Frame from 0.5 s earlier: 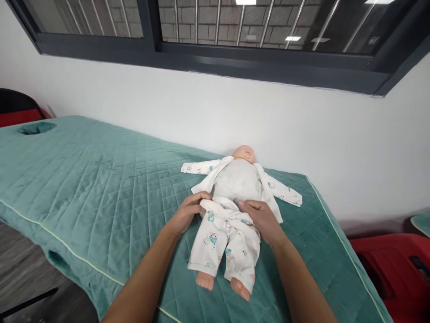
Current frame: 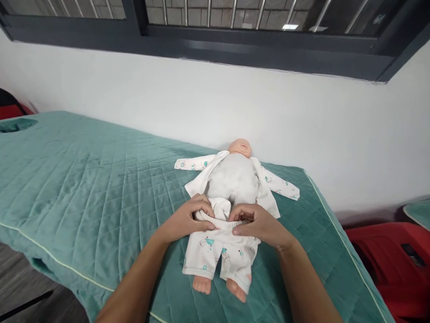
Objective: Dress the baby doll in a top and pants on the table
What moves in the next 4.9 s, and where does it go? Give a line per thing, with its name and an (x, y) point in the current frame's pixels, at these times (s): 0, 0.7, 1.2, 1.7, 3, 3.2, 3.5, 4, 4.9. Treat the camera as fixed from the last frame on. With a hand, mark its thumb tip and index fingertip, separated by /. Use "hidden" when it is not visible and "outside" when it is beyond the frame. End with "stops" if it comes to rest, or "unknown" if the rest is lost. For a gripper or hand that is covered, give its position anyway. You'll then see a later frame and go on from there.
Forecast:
white printed baby pants: (222, 244) (230, 221) (229, 223) (229, 226) (229, 220) (231, 219) (229, 220) (228, 221) (228, 224)
left hand: (215, 225)/(213, 219) (219, 173)/(221, 175) (215, 179)/(210, 183) (211, 193)/(211, 189) (216, 188)/(219, 184) (216, 187)/(219, 183) (217, 190)/(221, 187) (215, 182)/(212, 175) (223, 186)/(221, 183)
right hand: (231, 230)/(230, 223) (271, 186)/(270, 189) (256, 188)/(258, 191) (256, 193)/(257, 199) (252, 193)/(248, 187) (252, 193)/(249, 185) (252, 196)/(248, 191) (255, 193)/(259, 195) (249, 194)/(253, 192)

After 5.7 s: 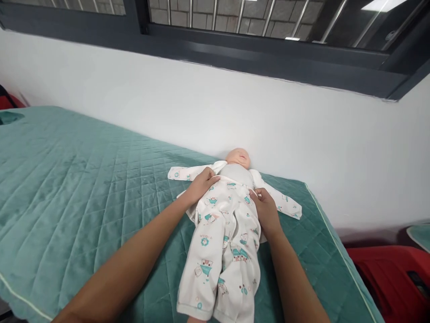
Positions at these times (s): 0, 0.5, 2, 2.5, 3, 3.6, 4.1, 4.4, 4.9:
left hand: (220, 176)/(214, 178) (213, 182)/(209, 186) (213, 192)/(220, 191) (215, 194)/(220, 187) (218, 199)/(219, 189) (215, 183)/(218, 182) (218, 179)/(223, 184) (221, 182)/(223, 189) (217, 194)/(219, 193)
right hand: (249, 190)/(255, 198) (260, 193)/(262, 200) (252, 199)/(250, 196) (251, 206)/(253, 201) (245, 206)/(244, 200) (245, 204)/(243, 198) (246, 203)/(243, 199) (248, 204)/(247, 202) (253, 203)/(258, 210)

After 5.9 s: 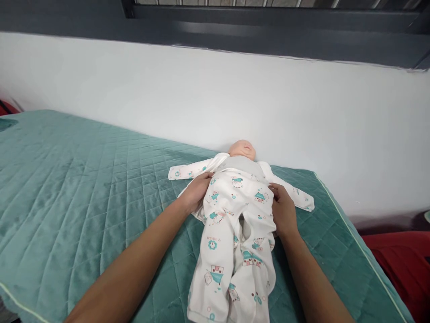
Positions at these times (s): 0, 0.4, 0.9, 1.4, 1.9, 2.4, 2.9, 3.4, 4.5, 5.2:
white printed baby pants: (236, 236) (235, 239) (232, 243) (233, 243) (232, 232) (233, 232) (231, 225) (230, 231) (234, 252) (234, 270)
left hand: (219, 182)/(220, 179) (219, 172)/(218, 177) (232, 182)/(230, 176) (236, 180)/(231, 180) (228, 160)/(222, 164) (229, 165)/(224, 168) (226, 157)/(223, 159) (220, 173)/(225, 163) (234, 311)/(237, 314) (189, 302)/(203, 290)
right hand: (266, 192)/(266, 186) (264, 188)/(266, 187) (259, 195)/(263, 199) (257, 187)/(265, 194) (253, 170)/(255, 178) (256, 174)/(255, 181) (257, 165)/(259, 173) (264, 178)/(255, 169) (252, 318)/(247, 305) outside

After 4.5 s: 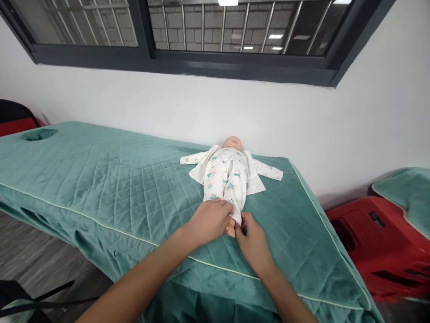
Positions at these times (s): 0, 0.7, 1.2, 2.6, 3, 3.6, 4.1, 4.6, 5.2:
white printed baby pants: (225, 182) (225, 183) (225, 183) (228, 194) (233, 192) (233, 197) stops
left hand: (227, 214)/(228, 217) (203, 215)/(210, 209) (204, 216)/(206, 217) (214, 191)/(221, 189) (221, 187)/(223, 185) (209, 191)/(218, 194) (195, 176)/(197, 174) (193, 169)/(193, 172) (190, 167)/(189, 171)
right hand: (237, 223)/(235, 221) (236, 225)/(229, 220) (224, 215)/(218, 219) (247, 195)/(241, 192) (253, 195)/(248, 196) (252, 199)/(249, 203) (268, 181)/(264, 182) (259, 174)/(254, 174) (275, 171)/(272, 169)

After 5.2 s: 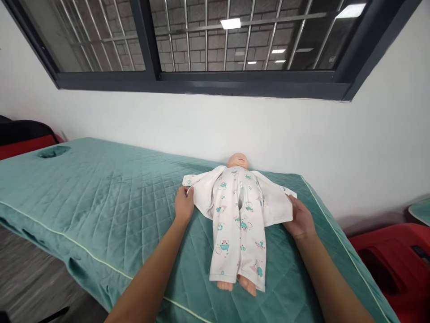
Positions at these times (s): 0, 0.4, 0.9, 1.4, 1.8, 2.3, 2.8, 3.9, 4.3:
white printed baby top: (239, 188) (236, 188) (235, 188) (238, 190) (240, 191) (240, 195) stops
left hand: (191, 188)/(190, 192) (191, 188)/(191, 192) (192, 189)/(191, 194) (229, 199)/(225, 205) (236, 177)/(238, 172) (237, 168)/(239, 171) (238, 163)/(239, 165) (239, 168)/(240, 168) (236, 171)/(242, 168)
right hand: (286, 196)/(283, 193) (255, 193)/(256, 181) (256, 217)/(253, 209) (253, 222)/(249, 222) (251, 169)/(251, 169) (243, 168)/(249, 174) (244, 165)/(243, 167) (239, 173)/(239, 171) (241, 174)/(241, 169)

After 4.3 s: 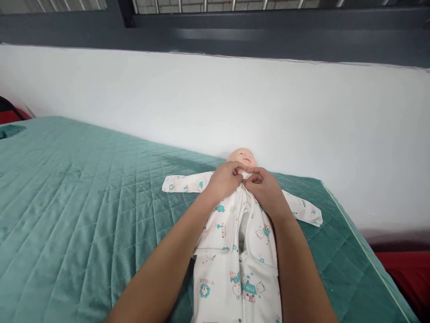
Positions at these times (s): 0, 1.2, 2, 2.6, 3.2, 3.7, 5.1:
left hand: (238, 175)/(247, 171) (243, 169)/(247, 170) (235, 177)/(238, 185) (239, 190)/(240, 193) (246, 189)/(246, 190) (243, 192)/(242, 188) (236, 195)/(240, 193)
right hand: (246, 182)/(246, 173) (249, 177)/(240, 173) (241, 199)/(248, 198) (251, 192)/(251, 194) (248, 194)/(247, 189) (240, 200)/(242, 189) (244, 198)/(243, 193)

